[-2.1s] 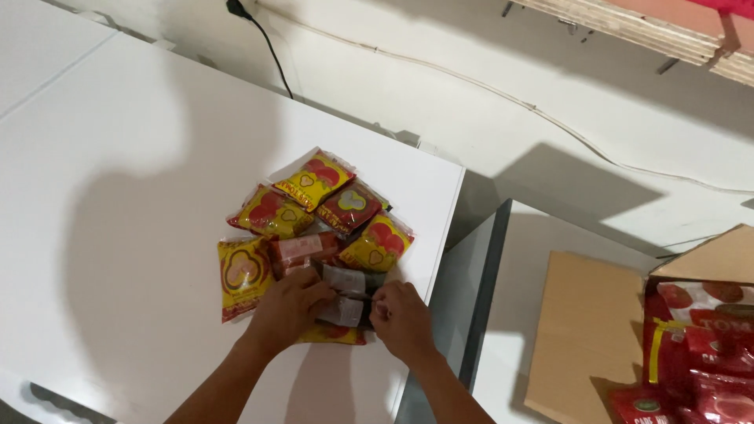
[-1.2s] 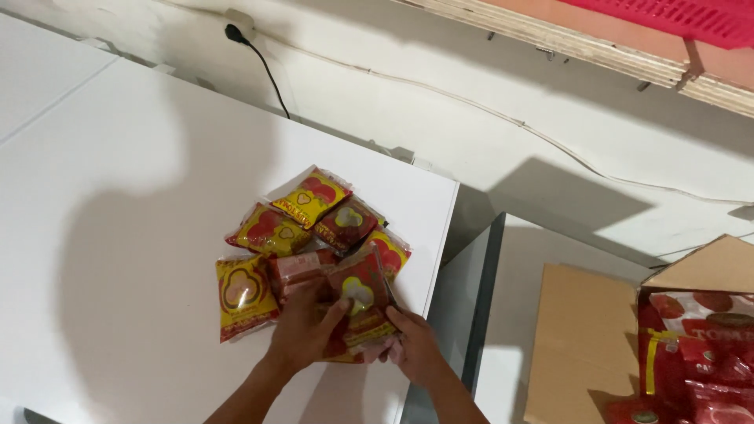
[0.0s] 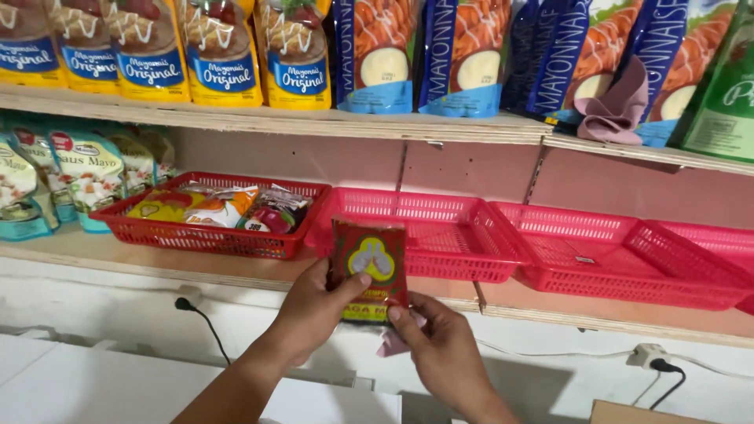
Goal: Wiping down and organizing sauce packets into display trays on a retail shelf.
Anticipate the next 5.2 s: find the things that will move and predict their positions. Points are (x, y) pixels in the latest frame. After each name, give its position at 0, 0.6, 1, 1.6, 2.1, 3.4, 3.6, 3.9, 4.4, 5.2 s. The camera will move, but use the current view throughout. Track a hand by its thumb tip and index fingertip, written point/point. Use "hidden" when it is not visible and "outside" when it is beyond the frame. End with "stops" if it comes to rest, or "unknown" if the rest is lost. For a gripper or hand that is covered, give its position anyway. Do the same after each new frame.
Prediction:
dark brown sauce packet with yellow label: (369, 272) (366, 204) (366, 219) (362, 229) (361, 228) (363, 227) (363, 227) hidden hidden hidden
pink wiping cloth: (397, 338) (383, 253) (377, 250) hidden hidden outside outside outside outside outside
left hand: (366, 279)/(365, 268) (361, 198)/(363, 197) (366, 212)/(348, 210) (340, 236)/(344, 234) (340, 234)/(344, 227) outside outside outside outside outside
right hand: (393, 316)/(388, 303) (382, 226)/(380, 222) (376, 242)/(379, 243) (372, 227)/(378, 231) (376, 221)/(381, 231) outside outside outside outside outside

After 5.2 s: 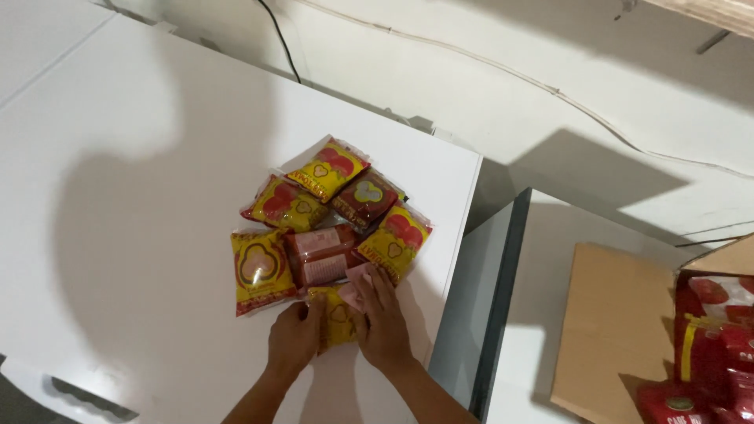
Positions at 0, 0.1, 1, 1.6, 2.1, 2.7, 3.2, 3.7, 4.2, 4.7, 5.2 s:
yellow tomato sauce packet: (336, 314) (340, 315) (343, 309) (339, 291) (367, 302) (356, 299) (361, 304) (360, 302) (357, 305) (361, 303) (366, 296)
pink wiping cloth: (356, 286) (361, 283) (299, 308) (331, 304) (367, 351) (365, 377) (365, 377) (365, 377) (349, 362) (345, 398) (343, 314)
left hand: (318, 297)/(312, 321) (319, 292)/(326, 304) (316, 288)/(354, 285) (307, 276)/(361, 279) (359, 319)/(349, 277) (349, 313)/(350, 287) (336, 317)/(342, 302) (343, 314)/(327, 313) (319, 329)/(317, 316) (316, 321)/(314, 310) (317, 320)/(316, 311)
right hand: (355, 305)/(358, 274) (361, 302)/(359, 274) (312, 342)/(297, 308) (340, 312)/(356, 274) (372, 323)/(376, 334) (384, 311)/(376, 283) (383, 309)/(387, 289) (388, 309)/(398, 305) (354, 396)/(361, 344) (341, 367)/(349, 350) (336, 334)/(348, 319)

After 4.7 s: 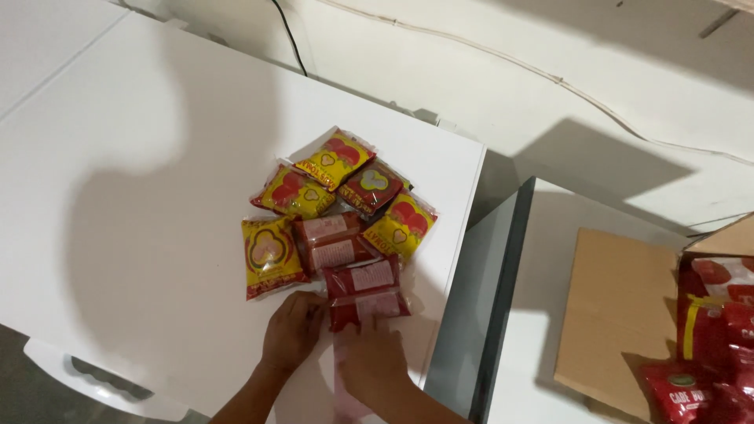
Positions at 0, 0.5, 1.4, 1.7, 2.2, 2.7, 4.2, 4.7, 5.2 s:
yellow tomato sauce packet: (365, 293) (370, 287) (359, 290) (356, 293) (359, 296) (369, 293) (374, 292) (491, 192) outside
pink wiping cloth: (351, 383) (348, 300) (394, 308) (387, 299) (392, 303) (389, 300) (413, 335) (523, 282) outside
left hand: (322, 311)/(319, 301) (322, 311)/(321, 302) (329, 303)/(329, 290) (328, 295)/(331, 299) (337, 287)/(322, 296) (374, 292)/(374, 276) (360, 258)/(391, 266) (515, 159)/(491, 167) outside
right hand: (347, 355)/(354, 339) (341, 321)/(352, 307) (395, 301)/(403, 301) (381, 299)/(385, 289) (398, 284)/(405, 291) (382, 303)/(385, 277) (418, 282)/(403, 290) (494, 210)/(489, 186) outside

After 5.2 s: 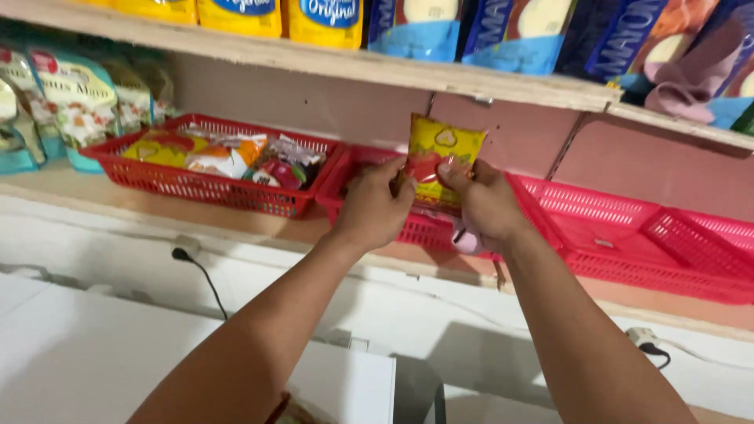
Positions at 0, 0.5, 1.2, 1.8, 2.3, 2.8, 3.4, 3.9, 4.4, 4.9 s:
yellow tomato sauce packet: (442, 163) (429, 173) (435, 196) (435, 196) (435, 196) hidden hidden hidden hidden hidden
pink wiping cloth: (468, 238) (465, 210) (457, 212) hidden hidden outside outside outside outside outside
left hand: (413, 172)/(409, 155) (405, 193)/(393, 209) (408, 194)/(395, 204) (338, 383)/(342, 395) outside outside outside outside outside outside
right hand: (444, 166)/(439, 162) (435, 168)/(434, 177) (450, 165)/(465, 143) (354, 409)/(349, 397) outside outside outside outside outside outside

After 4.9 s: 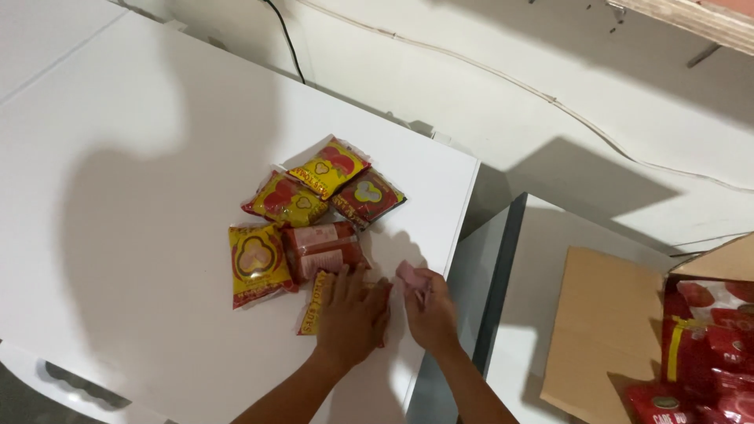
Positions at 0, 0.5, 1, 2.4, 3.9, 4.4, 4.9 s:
yellow tomato sauce packet: (342, 306) (339, 305) (342, 304) (324, 312) (366, 334) (395, 304) (432, 254)
pink wiping cloth: (411, 277) (396, 277) (391, 289) hidden (369, 283) (426, 271) (492, 258)
left hand: (384, 307)/(379, 276) (387, 312)/(381, 278) (390, 306)/(382, 279) (366, 301)/(353, 268) (357, 287)/(384, 295) (381, 261)/(385, 255) (439, 241)/(435, 253)
right hand: (412, 290)/(419, 277) (395, 288)/(394, 283) (395, 297)/(394, 290) (375, 294)/(372, 285) (383, 292)/(382, 268) (433, 281)/(394, 293) (472, 237)/(452, 234)

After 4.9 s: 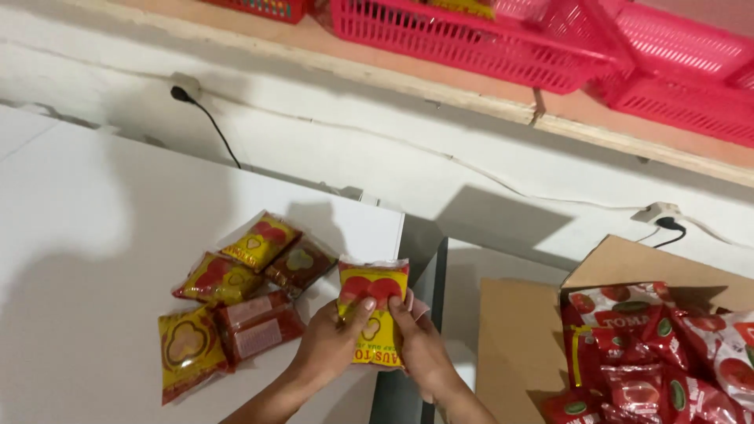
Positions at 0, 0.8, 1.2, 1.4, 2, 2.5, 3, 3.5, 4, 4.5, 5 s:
yellow tomato sauce packet: (372, 312) outside outside (530, 15) (545, 17) (545, 17) (545, 17) hidden hidden hidden hidden
orange-red sauce packet: (258, 325) (258, 325) (258, 325) (258, 325) (258, 325) (258, 325) (283, 320) (304, 327) (299, 334) (309, 322) (310, 323)
pink wiping cloth: (419, 311) outside outside outside outside (371, 251) (313, 332) (274, 375) (325, 294) (280, 333) (312, 304)
left hand: (370, 303)/(373, 313) outside/(509, 8) (524, 17)/(515, 24) (523, 19)/(512, 28) (520, 24)/(515, 26) (352, 252)/(349, 236) (292, 347)/(281, 316) (305, 376)/(287, 332) (302, 362)/(279, 326) (291, 363)/(275, 330) (291, 362)/(275, 329)
right hand: (397, 296)/(385, 293) outside outside outside outside (372, 248)/(362, 242) (316, 338)/(320, 317) (284, 374)/(279, 356) (329, 306)/(335, 288) (288, 370)/(272, 350) (325, 334)/(313, 313)

